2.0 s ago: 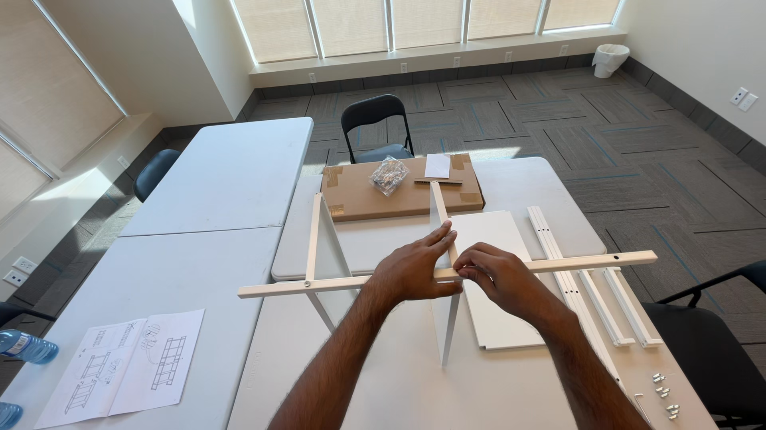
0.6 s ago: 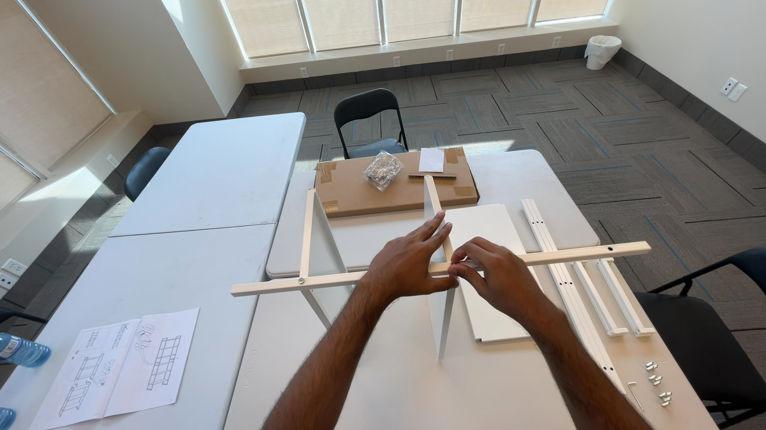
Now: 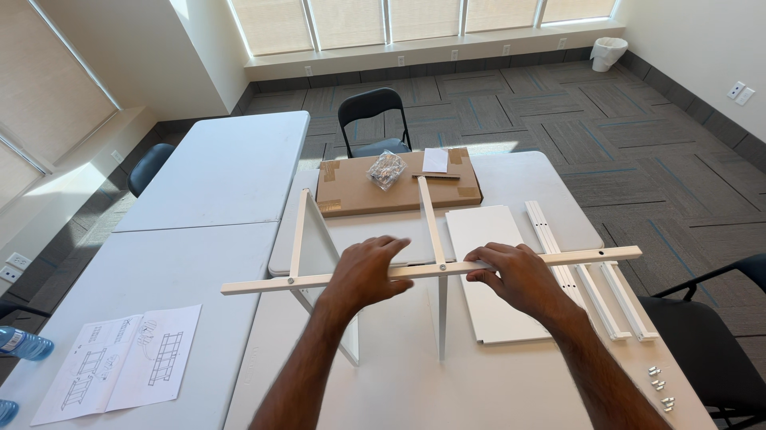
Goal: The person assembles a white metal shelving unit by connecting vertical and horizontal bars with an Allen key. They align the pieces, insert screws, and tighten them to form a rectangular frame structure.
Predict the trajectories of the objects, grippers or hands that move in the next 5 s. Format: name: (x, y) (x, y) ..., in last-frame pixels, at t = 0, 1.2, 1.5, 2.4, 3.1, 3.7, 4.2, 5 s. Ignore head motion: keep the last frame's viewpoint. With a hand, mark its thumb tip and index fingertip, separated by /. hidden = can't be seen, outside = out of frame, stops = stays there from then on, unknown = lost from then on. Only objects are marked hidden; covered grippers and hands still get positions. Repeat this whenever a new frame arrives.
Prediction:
white metal shelf frame (long bar with two shelves): (401, 272) (375, 272) (368, 275) (381, 277) (384, 276) (383, 277) (385, 278) (369, 277)
left hand: (410, 287)/(412, 238) (342, 275)/(341, 276) (333, 275)/(334, 278) (348, 278)/(350, 277) (355, 281)/(353, 276) (299, 281)/(294, 244) (299, 281)/(297, 247) (276, 280)/(275, 249)
right hand: (469, 276)/(469, 262) (445, 274)/(445, 262) (437, 276)/(437, 265) (408, 292)/(417, 240) (421, 275)/(434, 234) (425, 275)/(434, 235) (429, 275)/(435, 235) (407, 273)/(408, 236)

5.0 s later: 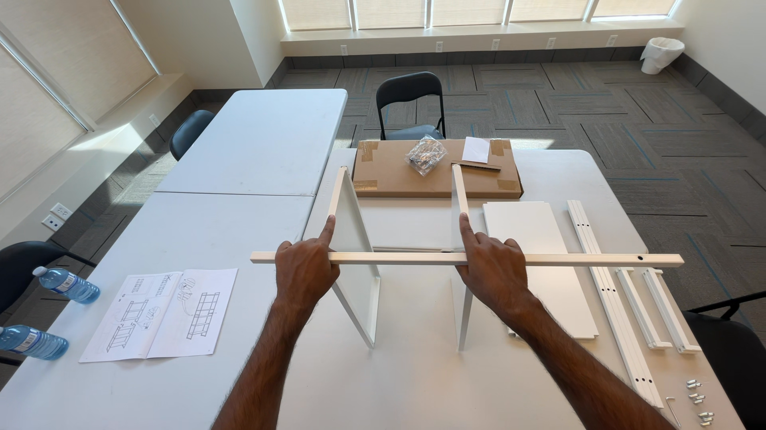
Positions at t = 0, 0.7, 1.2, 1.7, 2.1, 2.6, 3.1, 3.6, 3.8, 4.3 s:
left hand: (329, 252)/(330, 222) (322, 252)/(325, 222) (345, 263)/(334, 222) (326, 257)/(323, 252) stops

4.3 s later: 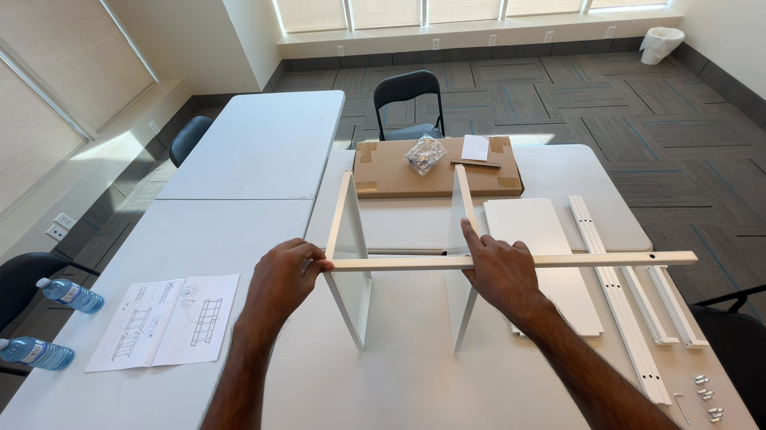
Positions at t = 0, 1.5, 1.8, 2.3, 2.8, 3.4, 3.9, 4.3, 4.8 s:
left hand: (323, 263)/(325, 258) (317, 267)/(330, 262) (316, 267)/(329, 261) (317, 266)/(330, 261) (315, 265)/(328, 259) (314, 266)/(328, 260) (498, 278)/(498, 222) (486, 279)/(488, 244) (481, 275)/(482, 252)
right hand: (468, 262)/(464, 227) (486, 263)/(481, 258) (485, 261)/(481, 257) (484, 257)/(485, 256) (486, 258)/(484, 258) (483, 261)/(483, 257) (487, 266)/(484, 257) (657, 274)/(656, 273) (610, 337)/(610, 335)

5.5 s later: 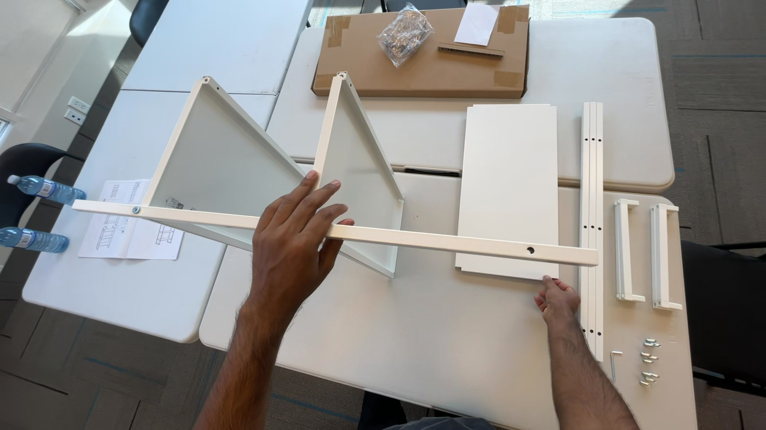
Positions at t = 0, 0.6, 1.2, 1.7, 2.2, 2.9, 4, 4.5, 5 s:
left hand: (352, 221)/(346, 208) (360, 218)/(354, 208) (358, 220)/(351, 210) (355, 221)/(347, 210) (353, 220)/(344, 210) (354, 222)/(345, 211) (351, 225)/(346, 207) (346, 227)/(342, 210) (423, 338)/(413, 310)
right hand: (545, 277)/(553, 282) (515, 261)/(565, 262) (520, 273)/(567, 278) (513, 269)/(552, 273) (511, 273)/(555, 276) (517, 278)/(543, 279) (522, 289)/(545, 293) stops

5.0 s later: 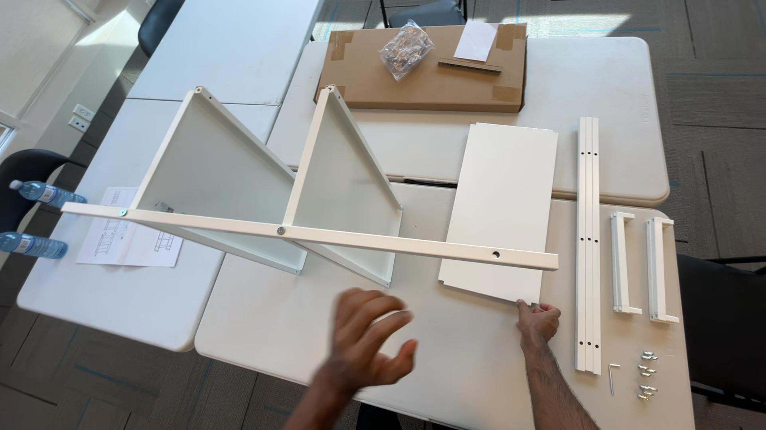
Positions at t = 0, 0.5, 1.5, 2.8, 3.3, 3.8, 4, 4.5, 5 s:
white metal shelf panel: (500, 211) (502, 210) (510, 200) (519, 158) (505, 174) (498, 178) stops
left hand: (414, 346)/(405, 319) (461, 275)/(442, 267) (463, 275)/(451, 261) (509, 229)/(495, 198) (498, 248)/(490, 216) (503, 256)/(486, 240) (500, 263)/(485, 258) (498, 273)/(467, 219) (511, 269)/(498, 223)
right hand: (521, 299)/(539, 308) (519, 300)/(540, 296) (547, 262)/(556, 265) (515, 79)/(537, 65) (504, 90)/(523, 82) (490, 97)/(504, 89) stops

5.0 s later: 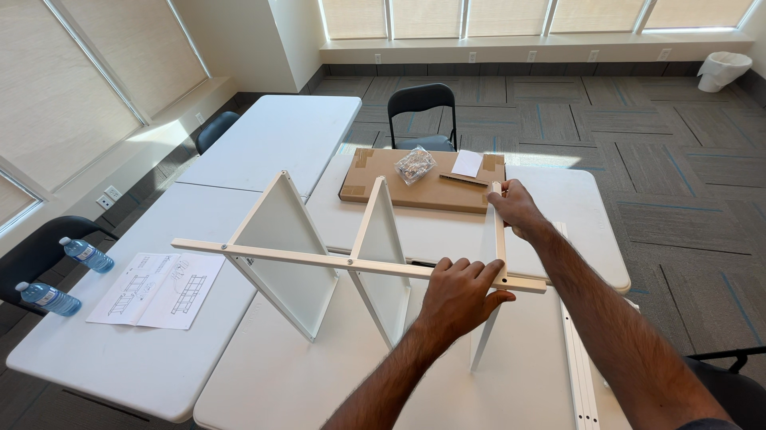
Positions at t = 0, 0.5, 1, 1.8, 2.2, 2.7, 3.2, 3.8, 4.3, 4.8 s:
white metal shelf frame (long bar with two shelves): (335, 262) (341, 263) (337, 261) (344, 264) (343, 264) (343, 265) (333, 264) (324, 265) (343, 269) (349, 270)
white metal shelf panel: (494, 254) (498, 256) (496, 257) (501, 257) (502, 260) (506, 262) (494, 263) (490, 262) (513, 270) (528, 273)
left hand: (513, 294)/(501, 264) (521, 296)/(517, 268) (516, 295)/(510, 266) (523, 301)/(521, 268) (522, 300)/(521, 268) (526, 303)/(523, 271) (516, 301)/(511, 270) (502, 301)/(496, 268) (507, 304)/(504, 272) (513, 302)/(511, 272)
right hand: (488, 193)/(496, 191) (495, 196)/(504, 192) (482, 209)/(497, 204) (494, 211)/(504, 210) (497, 212)/(506, 210) (516, 199)/(518, 220) (589, 327)/(579, 339) outside outside outside

